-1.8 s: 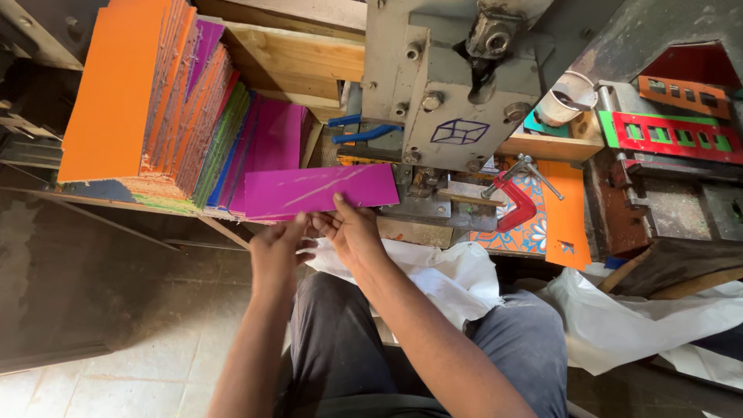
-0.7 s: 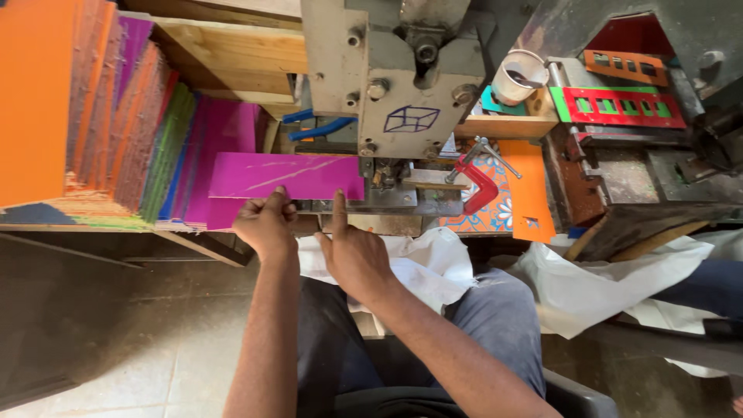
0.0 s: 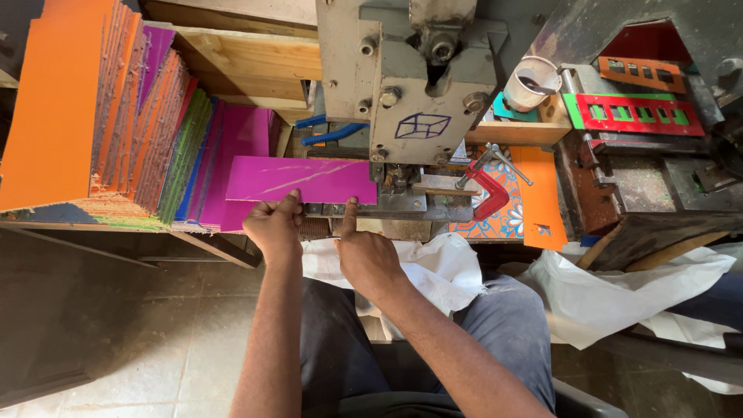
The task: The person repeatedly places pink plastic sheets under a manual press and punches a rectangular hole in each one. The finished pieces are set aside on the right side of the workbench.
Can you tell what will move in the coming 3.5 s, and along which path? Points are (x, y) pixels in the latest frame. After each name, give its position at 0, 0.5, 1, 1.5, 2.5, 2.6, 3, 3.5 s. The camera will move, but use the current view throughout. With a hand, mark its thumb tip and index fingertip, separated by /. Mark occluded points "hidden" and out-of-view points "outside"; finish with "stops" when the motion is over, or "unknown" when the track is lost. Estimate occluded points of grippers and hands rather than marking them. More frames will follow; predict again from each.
pink plastic sheet: (302, 180) (303, 181) (340, 182) stops
left hand: (294, 191)/(292, 199) (237, 188)/(239, 188) (284, 185)/(278, 196) (283, 184)/(278, 193) (286, 185)/(285, 189) stops
right hand: (337, 243)/(361, 200) (338, 244)/(357, 202) (367, 249)/(391, 204) stops

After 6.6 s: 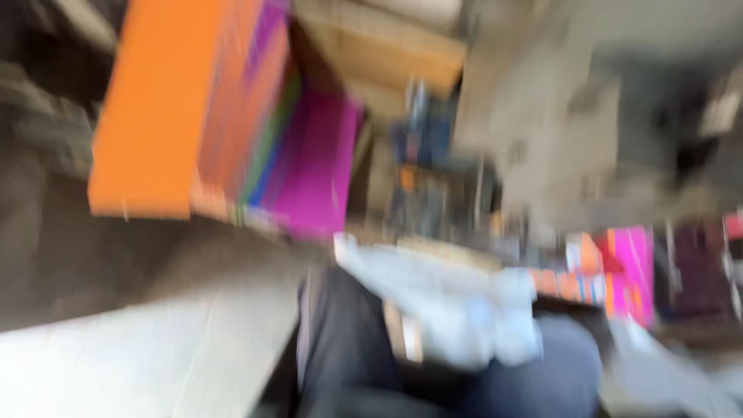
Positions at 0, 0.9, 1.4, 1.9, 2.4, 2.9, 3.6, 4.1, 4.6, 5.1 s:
pink plastic sheet: (317, 165) (324, 175) (315, 311) (380, 213) (388, 207) (390, 207) (417, 211) (427, 213) (426, 212) (432, 206)
left hand: (283, 400)/(268, 394) (300, 230)/(309, 239) (220, 290)/(240, 272) (324, 201)/(330, 205) (332, 188)/(338, 193) (333, 188)/(340, 193) (358, 196)/(364, 202) (374, 199)/(371, 218) stops
right hand: (563, 405)/(574, 380) (322, 228)/(331, 202) (376, 282)/(362, 248) (397, 229)/(406, 194) (401, 265)/(429, 229) (408, 281)/(428, 245) (419, 302)/(445, 280) (433, 305)/(458, 293) (426, 306)/(453, 292) (426, 305)/(450, 287)

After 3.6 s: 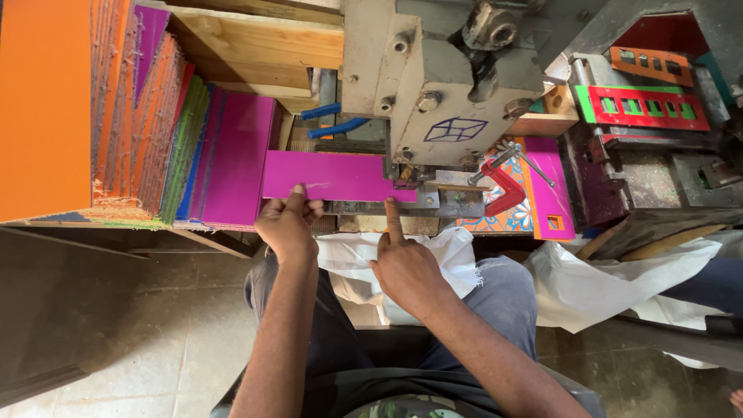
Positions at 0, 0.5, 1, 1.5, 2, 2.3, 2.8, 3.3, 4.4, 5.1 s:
pink plastic sheet: (340, 176) (349, 176) (350, 175) (351, 171) (349, 173) (351, 172) (352, 179) (417, 292) (554, 198) (554, 198)
pink plastic sheet: (239, 159) (239, 159) (239, 159) (239, 159) (239, 159) (239, 159) (239, 159) (239, 159) (267, 275) (297, 186)
left hand: (296, 185)/(303, 189) (312, 185)/(313, 203) (313, 185)/(314, 203) (312, 182)/(316, 201) (291, 182)/(294, 188) (288, 175)/(291, 185) (289, 178)/(292, 186) (276, 223)/(254, 214) (223, 337)/(234, 315) (270, 198)/(280, 199)
right hand: (373, 266)/(392, 241) (386, 266)/(406, 250) (381, 269)/(403, 251) (380, 268)/(397, 247) (376, 272)/(387, 244) (370, 267)/(387, 239) (371, 262)/(387, 239) (451, 355)/(448, 283) (350, 270)/(341, 238) (336, 212)/(328, 181)

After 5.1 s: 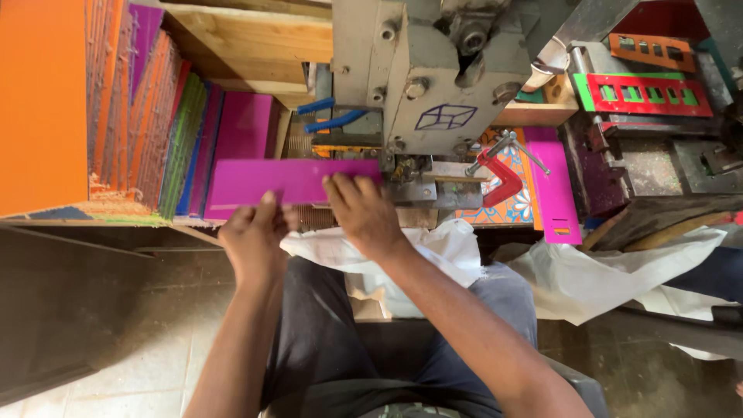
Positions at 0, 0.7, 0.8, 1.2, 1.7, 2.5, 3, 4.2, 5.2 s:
pink plastic sheet: (296, 182) (314, 173) (318, 170) (339, 170) (341, 170) (342, 169) (342, 168) (341, 268) (553, 201)
pink plastic sheet: (244, 134) (244, 134) (244, 134) (244, 134) (244, 134) (244, 134) (244, 134) (244, 134) (268, 307)
left hand: (267, 193)/(278, 195) (286, 181)/(293, 184) (289, 181)/(296, 184) (317, 180)/(319, 194) (318, 179)/(321, 196) (317, 179)/(320, 192) (316, 178)/(320, 190) (311, 279)/(315, 286) (189, 375)/(207, 344)
right hand: (334, 206)/(324, 175) (363, 230)/(374, 191) (368, 232)/(379, 192) (395, 228)/(400, 188) (393, 229)/(401, 188) (391, 229)/(401, 187) (390, 228)/(401, 187) (404, 323)/(402, 257) (450, 289)/(475, 241)

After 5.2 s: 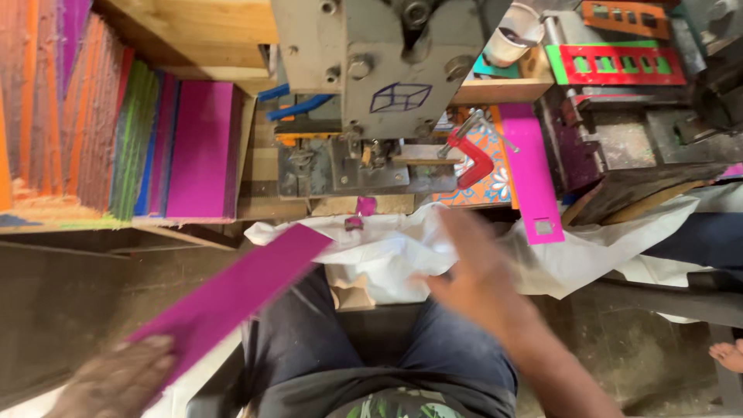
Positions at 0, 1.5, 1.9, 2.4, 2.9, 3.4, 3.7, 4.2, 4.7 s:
pink plastic sheet: (221, 308) (273, 165) (287, 161) (305, 162) stops
left hand: (158, 380)/(174, 347) (250, 172)/(257, 173) (271, 170)/(275, 190) (291, 169)/(292, 190) (290, 167)/(293, 190) (287, 169)/(292, 188) (285, 168)/(292, 184) stops
right hand: (424, 275)/(446, 225) (323, 220)/(334, 179) (336, 218)/(349, 177) (361, 215)/(365, 174) (360, 215)/(365, 173) (356, 217)/(366, 174) stops

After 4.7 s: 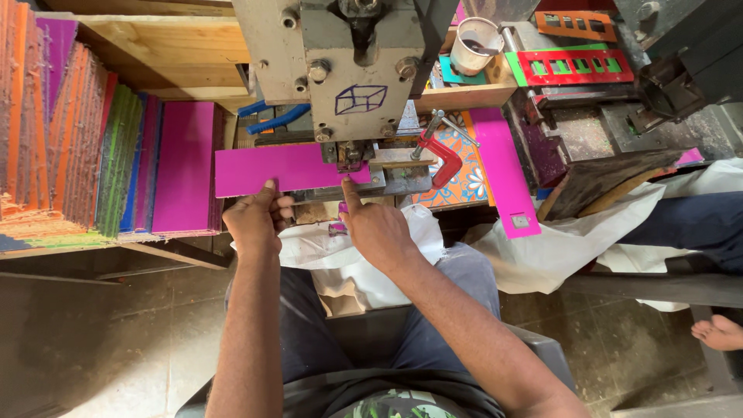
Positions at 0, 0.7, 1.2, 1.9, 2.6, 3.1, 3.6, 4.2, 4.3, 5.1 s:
pink plastic sheet: (293, 167) (305, 239) (541, 198) (513, 147) stops
pink plastic sheet: (185, 166) (185, 166) (185, 166) (185, 166) (185, 166) (217, 158) (195, 299) (257, 208) (246, 192) (263, 166)
left hand: (270, 180)/(278, 188) (278, 274)/(281, 269) (487, 215)/(483, 223) (489, 173)/(485, 150) (499, 186)/(500, 169) (253, 209)/(212, 178) (168, 338)/(180, 309) (233, 223)/(240, 222) (227, 206)/(236, 207) (239, 178)/(247, 180)
right hand: (343, 220)/(350, 180) (393, 300)/(407, 225) (521, 259)/(549, 237) (505, 221)/(513, 218) (492, 230)/(506, 225) (333, 296)/(338, 293) (277, 285)/(258, 241) (280, 217)/(256, 189) (279, 215)/(259, 185) (319, 207)/(326, 166)

